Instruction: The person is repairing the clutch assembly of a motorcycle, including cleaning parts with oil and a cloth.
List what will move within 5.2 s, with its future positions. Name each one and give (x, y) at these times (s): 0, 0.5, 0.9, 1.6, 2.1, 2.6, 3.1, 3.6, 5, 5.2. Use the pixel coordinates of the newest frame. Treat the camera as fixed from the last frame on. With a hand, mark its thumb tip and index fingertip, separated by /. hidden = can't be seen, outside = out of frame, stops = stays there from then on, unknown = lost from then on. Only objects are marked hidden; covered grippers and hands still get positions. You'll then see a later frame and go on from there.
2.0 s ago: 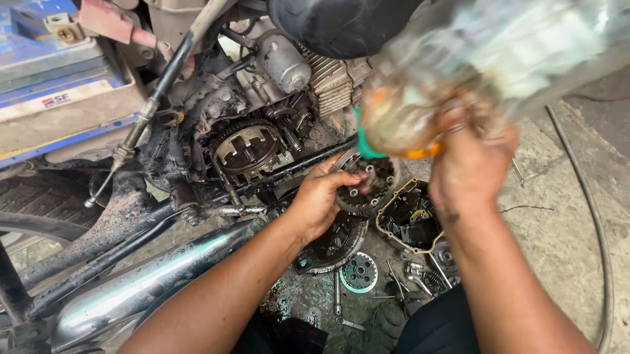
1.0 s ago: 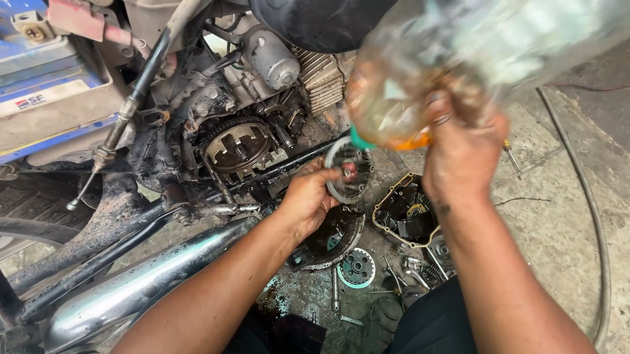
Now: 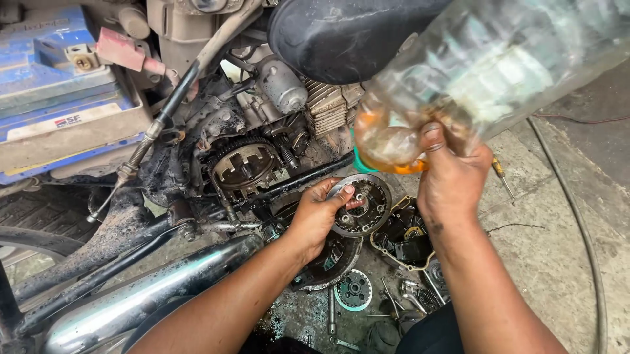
clear plastic bottle with green cap: (482, 79) (480, 81) (486, 82) (452, 99) (470, 154) (560, 186) (521, 284) (477, 291) (406, 353) (406, 353)
clutch pressure plate with four posts: (358, 205) (349, 200) (339, 191) (329, 177) (367, 190) (335, 191) (310, 223) (294, 232) (312, 251) (304, 264)
dark cloth rag: (290, 346) (290, 346) (290, 346) (290, 346) (290, 346) (290, 346) (290, 346) (290, 346) (426, 216) (327, 250)
left hand: (351, 187)/(355, 186) (345, 180)/(349, 173) (334, 168)/(336, 164) (305, 160)/(319, 162) (372, 198)/(375, 174) (343, 198)/(339, 183) (306, 195)/(321, 208) (297, 207)/(307, 214) (325, 270)/(309, 184) (329, 282)/(299, 177)
right hand: (434, 126)/(441, 111) (429, 136)/(435, 121) (440, 136)/(446, 120) (437, 141)/(444, 125) (490, 144)/(485, 134) (579, 192)/(560, 186) (537, 296)/(524, 292) (465, 313)/(463, 287) (500, 194)/(471, 179) (365, 274)/(349, 238)

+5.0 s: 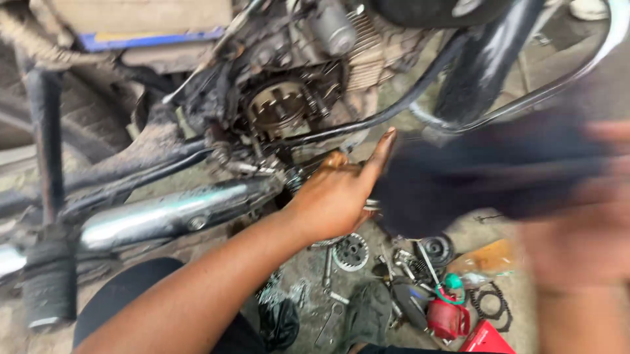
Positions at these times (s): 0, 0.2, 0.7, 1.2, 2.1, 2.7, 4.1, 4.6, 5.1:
clutch pressure plate with four posts: (372, 192) (372, 197) (387, 191) (405, 185) (479, 199) (436, 206) (399, 219) (395, 224) (403, 231)
dark cloth rag: (482, 177) (402, 184) (406, 193) (478, 209) (522, 186) (492, 196) (436, 224) (441, 244) (447, 245)
left hand: (378, 212)/(385, 130) (388, 219)/(389, 117) (387, 226)/(408, 113) (373, 196)/(432, 123) (399, 233)/(385, 181) (424, 171)/(435, 149) (373, 176)/(394, 157) (391, 184)/(406, 162) (398, 190)/(408, 162)
right hand: (547, 173)/(518, 158) (409, 223)/(407, 186) (405, 225)/(405, 207) (503, 212)/(495, 212) (515, 193)/(514, 169) (469, 194)/(484, 181) (417, 202)/(424, 178) (403, 230)/(414, 209) (428, 215)/(436, 203)

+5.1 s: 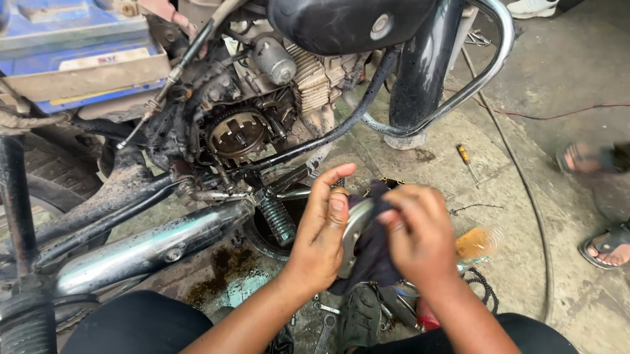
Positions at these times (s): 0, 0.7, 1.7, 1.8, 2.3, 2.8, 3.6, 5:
clutch pressure plate with four posts: (356, 234) (351, 212) (340, 226) (340, 226) (321, 205) (363, 199) (381, 266) (378, 226)
dark cloth rag: (372, 244) (370, 227) (331, 232) (336, 241) (341, 204) (315, 187) (394, 233) (327, 258)
left hand: (338, 198)/(351, 169) (292, 187)/(329, 155) (269, 173)/(329, 174) (278, 169)/(325, 176) (320, 163)/(320, 147) (365, 210)/(363, 172) (386, 214)/(382, 204) (351, 201)/(345, 185)
right hand: (381, 215)/(386, 202) (391, 201)/(392, 189) (329, 254)/(325, 237) (337, 267)/(333, 255) (344, 192)/(354, 185) (404, 227)/(372, 202) (433, 244)/(379, 207) (441, 207)/(403, 192)

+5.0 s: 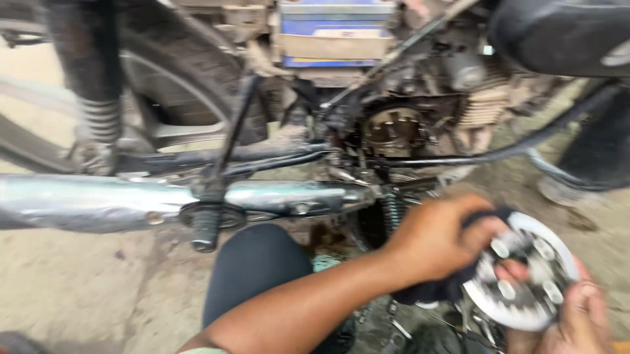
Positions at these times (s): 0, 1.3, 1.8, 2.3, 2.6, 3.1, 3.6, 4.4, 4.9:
clutch pressure plate with four posts: (517, 270) (447, 316) (385, 151) (314, 149) stops
dark cloth rag: (448, 275) (449, 274) (376, 259) (416, 282) (456, 304) outside (484, 220) (495, 244) (565, 296)
left hand: (504, 232)/(495, 214) (497, 269)/(493, 248) (433, 306)/(446, 296) unknown
right hand: (608, 286)/(548, 249) (529, 262)/(454, 274) (430, 123)/(397, 129) (366, 134)/(357, 126) (501, 223)/(464, 216) (614, 322)/(586, 275) (502, 302)/(495, 277) (471, 301)/(476, 286) outside/(585, 271)

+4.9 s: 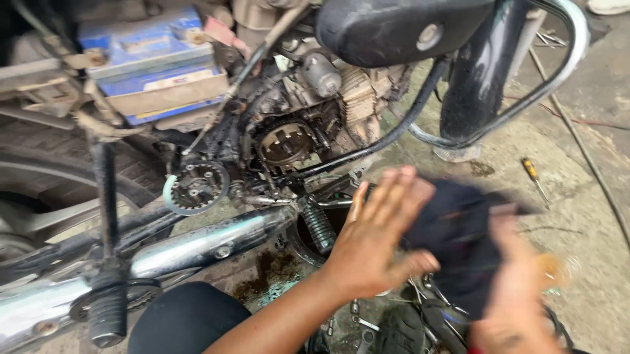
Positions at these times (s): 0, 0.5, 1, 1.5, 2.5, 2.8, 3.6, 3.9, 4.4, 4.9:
clear plastic bottle with green cap: (553, 270) (553, 270) (553, 270) (537, 280) (526, 287) (592, 259) (523, 54) (498, 62) (481, 69) (471, 72)
splined metal clutch hub: (374, 272) (374, 272) (374, 272) (377, 275) (381, 280) (390, 250) (361, 201) (356, 202) (347, 182) (356, 192)
dark cloth rag: (458, 236) (420, 211) (427, 187) (436, 247) hidden hidden hidden hidden hidden hidden
left hand: (422, 245)/(408, 176) (299, 183)/(399, 177) (373, 134)/(412, 127) (417, 186)/(430, 208) (373, 292)/(383, 276) (394, 269)/(387, 244) (343, 180)/(355, 169) (344, 183)/(350, 177) (351, 172)/(349, 157) (354, 176)/(356, 161)
right hand: (498, 214)/(466, 209) (426, 268)/(411, 230) (439, 239)/(440, 165) (455, 257)/(428, 223) (527, 294)/(538, 295) (602, 269)/(595, 252) (455, 130)/(482, 86) (440, 134)/(463, 93) (437, 128)/(467, 85) (430, 133)/(455, 92)

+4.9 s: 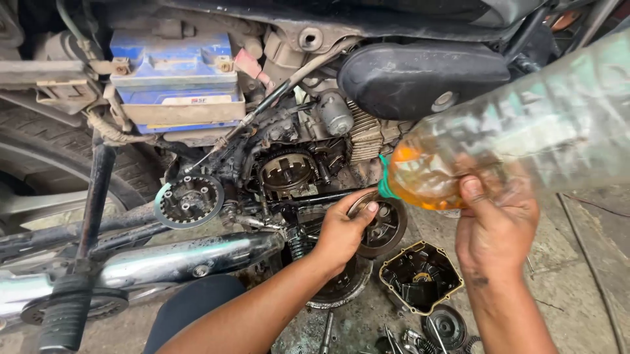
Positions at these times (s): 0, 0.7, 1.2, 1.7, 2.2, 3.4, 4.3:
clear plastic bottle with green cap: (517, 133) (505, 135) (476, 127) (471, 116) (507, 132) (542, 162) (534, 158)
splined metal clutch hub: (378, 223) (366, 228) (366, 236) (385, 260) (384, 261) (395, 260) (385, 251)
left hand: (377, 207)/(380, 193) (370, 213)/(369, 200) (370, 217)/(367, 201) (393, 244)/(393, 228) (395, 248)/(393, 233) (388, 248)/(397, 231) (374, 238)/(374, 221)
right hand: (468, 181)/(497, 147) (460, 179)/(486, 146) (426, 188)/(438, 161) (472, 178)/(444, 163) (483, 165)/(468, 162) (527, 182)/(504, 183) (538, 164)/(505, 155)

